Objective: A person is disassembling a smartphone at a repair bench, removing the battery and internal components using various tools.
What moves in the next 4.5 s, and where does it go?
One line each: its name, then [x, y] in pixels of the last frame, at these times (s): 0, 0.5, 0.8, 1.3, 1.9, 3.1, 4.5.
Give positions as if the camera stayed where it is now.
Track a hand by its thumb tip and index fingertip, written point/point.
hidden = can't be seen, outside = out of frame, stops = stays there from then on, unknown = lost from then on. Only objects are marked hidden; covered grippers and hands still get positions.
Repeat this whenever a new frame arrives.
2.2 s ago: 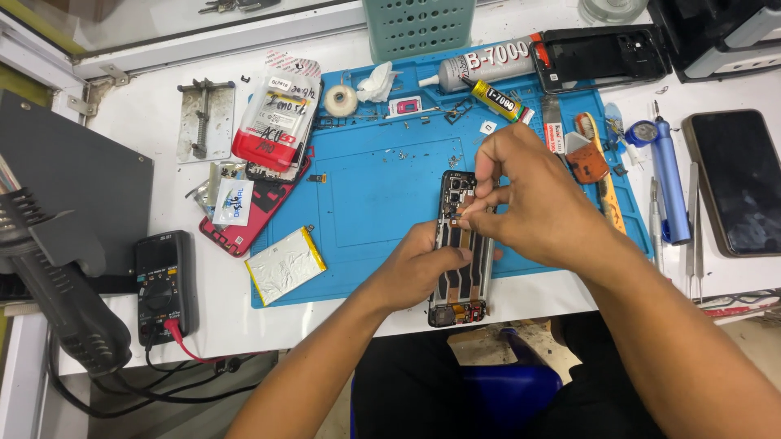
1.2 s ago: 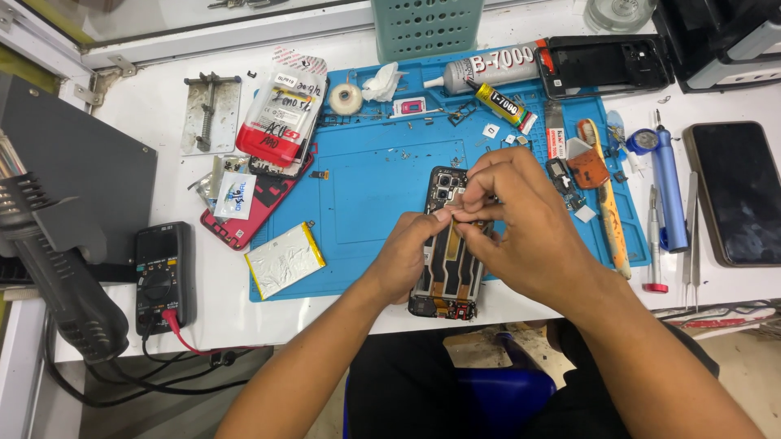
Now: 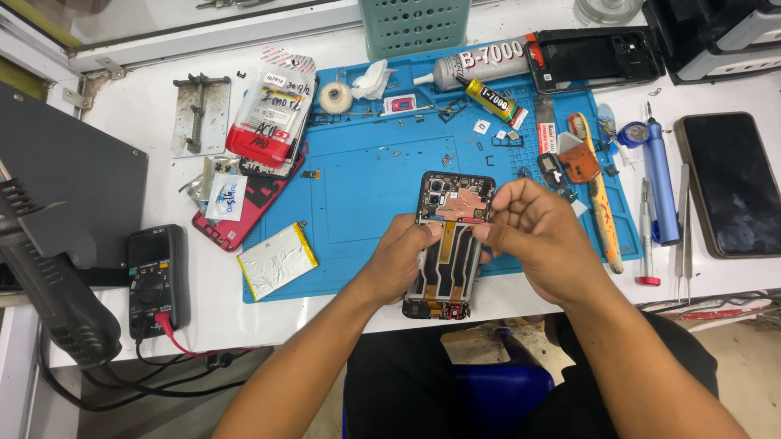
opened smartphone with exposed circuitry: [447, 245] [447, 246] [449, 245] [448, 245] [450, 249] [450, 253] [446, 261]
left hand: [445, 227]/[476, 243] [445, 225]/[463, 254] [445, 226]/[463, 252] [452, 215]/[481, 241] [456, 228]/[489, 241] [450, 258]/[492, 245] [453, 268]/[491, 248]
right hand: [478, 231]/[491, 214] [479, 236]/[494, 213] [478, 237]/[493, 212] [490, 225]/[495, 205] [496, 209]/[497, 203] [506, 211]/[507, 199] [496, 210]/[496, 203]

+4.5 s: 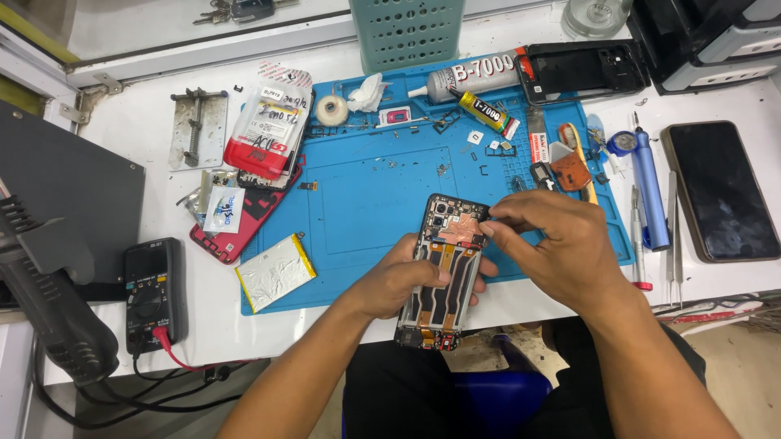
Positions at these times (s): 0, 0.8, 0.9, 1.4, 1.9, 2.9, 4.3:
opened smartphone with exposed circuitry: [443, 271] [442, 272] [442, 273] [442, 271] [443, 272] [453, 277] [479, 281]
left hand: [451, 277]/[487, 257] [449, 275]/[478, 267] [448, 276]/[476, 268] [448, 274]/[478, 266] [451, 275]/[476, 264] [465, 285]/[493, 275] [499, 289]/[513, 232]
right hand: [491, 220]/[491, 213] [483, 218]/[478, 216] [483, 218]/[477, 217] [483, 215]/[479, 214] [485, 218]/[481, 215] [492, 220]/[493, 220] [508, 217]/[497, 223]

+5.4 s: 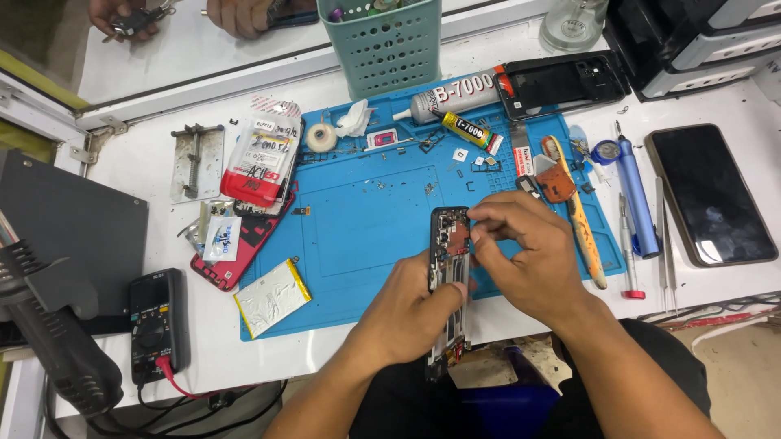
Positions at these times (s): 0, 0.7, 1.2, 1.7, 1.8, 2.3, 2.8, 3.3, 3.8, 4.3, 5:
opened smartphone with exposed circuitry: [449, 290] [444, 286] [446, 272] [443, 272] [445, 273] stops
left hand: [456, 287]/[459, 294] [458, 278]/[458, 293] [457, 259]/[455, 274] [457, 262]/[454, 277] [459, 264]/[456, 278] [463, 271]/[460, 286] [458, 276]/[457, 291] [455, 275]/[471, 283] [450, 276]/[484, 271] stops
right hand: [477, 230]/[470, 212] [479, 233]/[470, 220] [483, 220]/[485, 222] [482, 223]/[482, 226] [483, 219]/[483, 225] [487, 219]/[485, 230] [487, 221]/[485, 229] [484, 223]/[484, 232] [486, 220]/[484, 235] [489, 222]/[485, 235] [493, 223]/[490, 236]

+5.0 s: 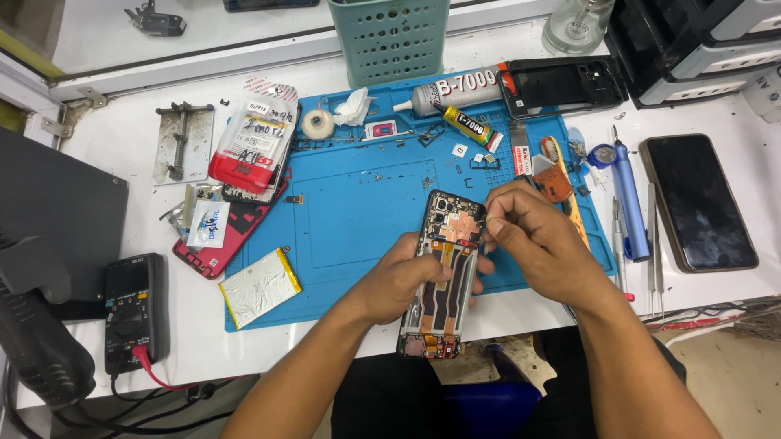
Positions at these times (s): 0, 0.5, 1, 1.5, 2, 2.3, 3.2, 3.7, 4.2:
opened smartphone with exposed circuitry: [442, 274] [441, 272] [441, 274] [440, 272] [438, 270] [437, 269] [442, 266] [444, 270] [423, 273]
left hand: [451, 271]/[487, 263] [449, 267]/[482, 259] [451, 268]/[481, 261] [449, 269]/[481, 263] [445, 263]/[477, 260] [445, 262]/[475, 259] [447, 266]/[483, 252] [468, 241]/[462, 246] [447, 257]/[446, 250]
right hand: [493, 219]/[490, 233] [497, 217]/[492, 222] [486, 226]/[477, 213] [491, 219]/[487, 222] [484, 217]/[481, 225] [482, 217]/[479, 223] [497, 217]/[493, 215] [499, 228]/[497, 222] [559, 254]/[553, 267]

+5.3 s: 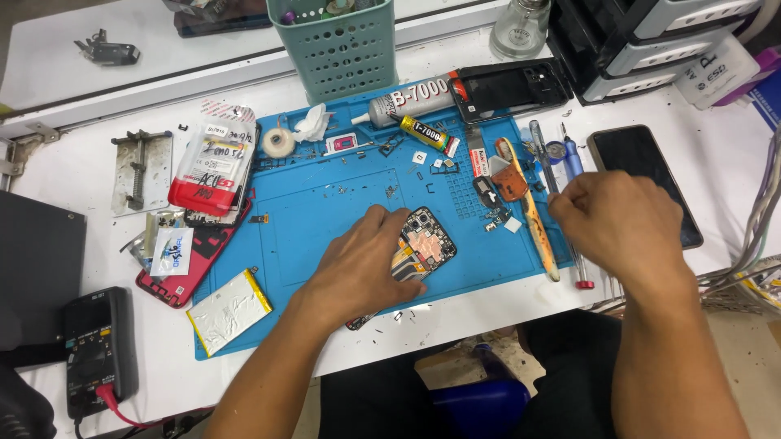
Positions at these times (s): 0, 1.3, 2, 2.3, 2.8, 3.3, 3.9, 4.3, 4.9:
silver precision screwdriver with red cap: [577, 254] [577, 254] [575, 242] [589, 242] [531, 267] [479, 230] [491, 233] [496, 232] [467, 219]
left hand: [424, 291]/[407, 211] [425, 289]/[407, 215] [423, 288]/[405, 223] [418, 290]/[406, 225] [410, 294]/[403, 233] [414, 294]/[405, 228] [430, 292]/[411, 225] stops

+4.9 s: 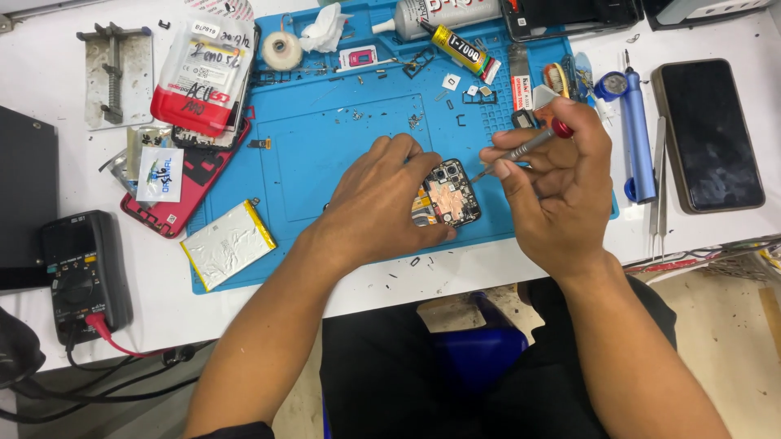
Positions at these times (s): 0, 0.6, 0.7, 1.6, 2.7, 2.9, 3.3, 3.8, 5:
silver precision screwdriver with red cap: [522, 149] [518, 148] [511, 147] [511, 149] [507, 145] [507, 146] [500, 149] [501, 148] [498, 138]
right hand: [503, 159]/[555, 109] [495, 164]/[541, 106] [492, 165]/[531, 107] [490, 159]/[516, 103] [490, 159]/[511, 104] [491, 158]/[511, 103] [481, 159]/[502, 108] [479, 158]/[510, 113] [481, 151]/[501, 102]

